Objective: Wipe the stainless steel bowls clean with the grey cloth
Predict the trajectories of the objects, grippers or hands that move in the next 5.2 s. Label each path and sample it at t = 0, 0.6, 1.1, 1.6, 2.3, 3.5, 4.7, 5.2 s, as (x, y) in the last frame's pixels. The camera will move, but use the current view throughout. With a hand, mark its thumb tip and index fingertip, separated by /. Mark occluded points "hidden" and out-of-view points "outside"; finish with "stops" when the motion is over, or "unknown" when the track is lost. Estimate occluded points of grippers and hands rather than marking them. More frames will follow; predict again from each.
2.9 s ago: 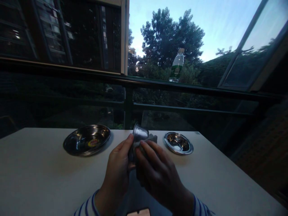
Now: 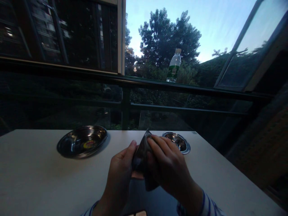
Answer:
grey cloth: (149, 162) (146, 163) (144, 158) (144, 160) (144, 162) (147, 165) stops
left hand: (138, 143)/(142, 152) (138, 144)/(142, 151) (138, 144)/(142, 147) (138, 143)/(142, 143) (139, 143)/(143, 142) (139, 143)/(145, 143) stops
right hand: (148, 155)/(144, 141) (145, 160)/(141, 145) (143, 165)/(138, 148) (143, 164)/(137, 147) (143, 165)/(138, 147) (144, 163)/(139, 147) (146, 160)/(141, 144) (147, 161)/(142, 145)

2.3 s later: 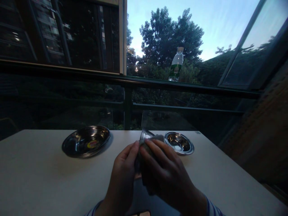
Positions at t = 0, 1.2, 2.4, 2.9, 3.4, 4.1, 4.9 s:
grey cloth: (148, 162) (150, 165) (151, 166) (150, 166) (143, 156) (152, 166) (151, 167)
right hand: (146, 165)/(141, 147) (148, 163)/(142, 146) (150, 160)/(144, 144) (150, 161)/(145, 145) (145, 167)/(139, 151) (152, 160)/(147, 143) (151, 160)/(145, 144)

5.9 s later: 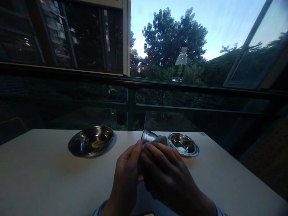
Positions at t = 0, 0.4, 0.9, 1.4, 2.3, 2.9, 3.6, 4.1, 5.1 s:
small stainless steel bowl: (146, 149) (146, 151) (148, 153) (149, 156) (150, 156) (148, 154) (151, 157) (150, 155) (145, 151)
grey cloth: (150, 162) (151, 164) (152, 169) (156, 170) (155, 168) (152, 169) (158, 168) (154, 170) (149, 165)
left hand: (145, 144)/(150, 145) (144, 144)/(150, 146) (149, 146)/(153, 147) (150, 146)/(154, 146) (151, 148)/(156, 151) (149, 147)/(153, 151) (152, 149)/(156, 156) (149, 147)/(153, 154) (143, 143)/(148, 147)
right hand: (150, 169)/(142, 151) (149, 171)/(142, 152) (150, 166)/(145, 149) (154, 161)/(148, 145) (153, 161)/(150, 143) (151, 168)/(145, 148) (155, 160)/(151, 142) (153, 164)/(148, 146) (150, 171)/(143, 151)

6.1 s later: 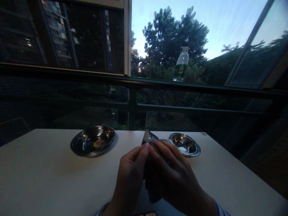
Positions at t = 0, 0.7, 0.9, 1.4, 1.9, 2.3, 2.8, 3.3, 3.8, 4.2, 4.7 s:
grey cloth: (153, 170) (154, 169) (158, 167) (161, 165) (160, 166) (160, 166) (159, 168) (155, 169) (154, 164) (155, 164) (163, 167)
left hand: (151, 145)/(156, 148) (151, 147)/(153, 148) (154, 149)/(155, 150) (154, 150)/(157, 151) (154, 148)/(158, 146) (153, 148)/(157, 147) (148, 145)/(153, 147) (144, 143)/(150, 146) (147, 145)/(152, 143) (151, 147)/(156, 145) (155, 149)/(161, 148)
right hand: (154, 166)/(147, 147) (153, 166)/(147, 148) (157, 159)/(152, 143) (160, 156)/(155, 140) (158, 157)/(152, 142) (158, 158)/(152, 142) (159, 160)/(152, 143) (156, 166)/(150, 147) (157, 169)/(149, 150) (159, 167)/(151, 149) (163, 160)/(156, 141)

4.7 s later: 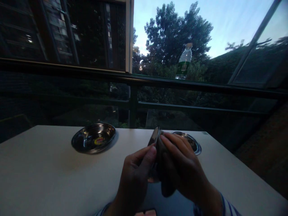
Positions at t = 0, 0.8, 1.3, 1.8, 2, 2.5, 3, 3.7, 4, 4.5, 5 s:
small stainless steel bowl: (154, 154) (150, 150) (150, 148) (149, 148) (153, 154) (152, 155) (151, 154) (151, 150) (146, 147) (150, 152) (150, 153)
grey cloth: (164, 166) (156, 165) (154, 163) (155, 163) (162, 166) (161, 166) (159, 166) (158, 164) (152, 161) (159, 167) (159, 167)
left hand: (156, 148)/(162, 146) (151, 144)/(155, 141) (149, 141)/(155, 142) (151, 143)/(155, 143) (156, 146)/(160, 147) (156, 146)/(160, 147) (151, 143)/(156, 145) (147, 141)/(152, 144) (144, 139)/(147, 146) (147, 141)/(151, 150) (148, 143)/(152, 149)
right hand: (164, 158)/(158, 140) (158, 166)/(151, 146) (155, 172)/(146, 152) (156, 168)/(150, 147) (161, 160)/(156, 140) (161, 157)/(156, 139) (160, 159)/(155, 140) (158, 162)/(153, 143) (156, 167)/(150, 148) (161, 160)/(154, 142) (160, 160)/(154, 142)

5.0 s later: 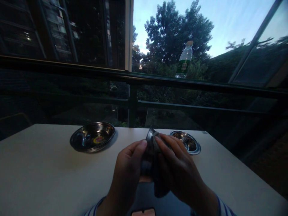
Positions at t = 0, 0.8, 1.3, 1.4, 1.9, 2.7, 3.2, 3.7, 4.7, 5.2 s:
small stainless steel bowl: (149, 152) (151, 153) (150, 151) (150, 151) (153, 154) (152, 152) (154, 154) (153, 154) (154, 156) (152, 152)
left hand: (147, 142)/(151, 148) (151, 144)/(156, 146) (152, 144)/(155, 142) (151, 143)/(154, 140) (154, 144)/(160, 145) (153, 144)/(160, 146) (153, 145)/(162, 147) (153, 145)/(162, 148) (152, 144)/(160, 147) (151, 144)/(158, 146)
right hand: (159, 159)/(154, 141) (160, 161)/(153, 142) (158, 161)/(152, 143) (156, 164)/(150, 145) (160, 159)/(154, 142) (159, 164)/(151, 146) (162, 161)/(155, 144) (161, 162)/(154, 144) (163, 158)/(156, 142) (158, 166)/(151, 147)

